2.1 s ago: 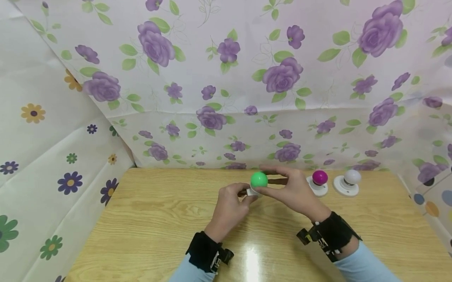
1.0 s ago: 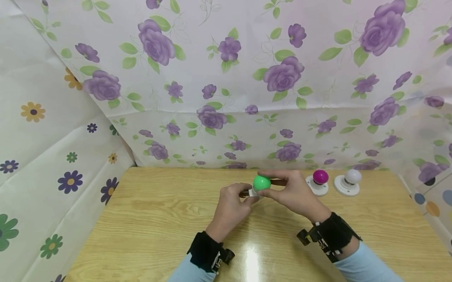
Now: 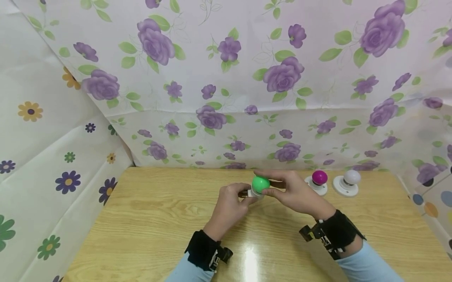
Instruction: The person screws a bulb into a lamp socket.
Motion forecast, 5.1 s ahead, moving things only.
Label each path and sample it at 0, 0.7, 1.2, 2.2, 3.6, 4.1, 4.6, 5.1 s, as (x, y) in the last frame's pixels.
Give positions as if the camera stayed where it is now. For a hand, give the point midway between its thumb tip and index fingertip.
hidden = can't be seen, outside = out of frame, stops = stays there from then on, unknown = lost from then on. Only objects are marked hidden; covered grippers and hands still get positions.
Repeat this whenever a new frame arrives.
green light bulb: (261, 184) (261, 184) (261, 180) (255, 178) (263, 180) (280, 177) (287, 179) (287, 179)
white plug-in lamp socket: (254, 193) (255, 194) (255, 192) (251, 189) (257, 188) (275, 184) (282, 186) (282, 186)
left hand: (253, 192) (254, 192) (254, 191) (248, 187) (241, 183) (224, 179) (225, 185) (227, 187)
right hand: (256, 182) (256, 182) (254, 180) (257, 181) (259, 184) (273, 179) (282, 183) (282, 183)

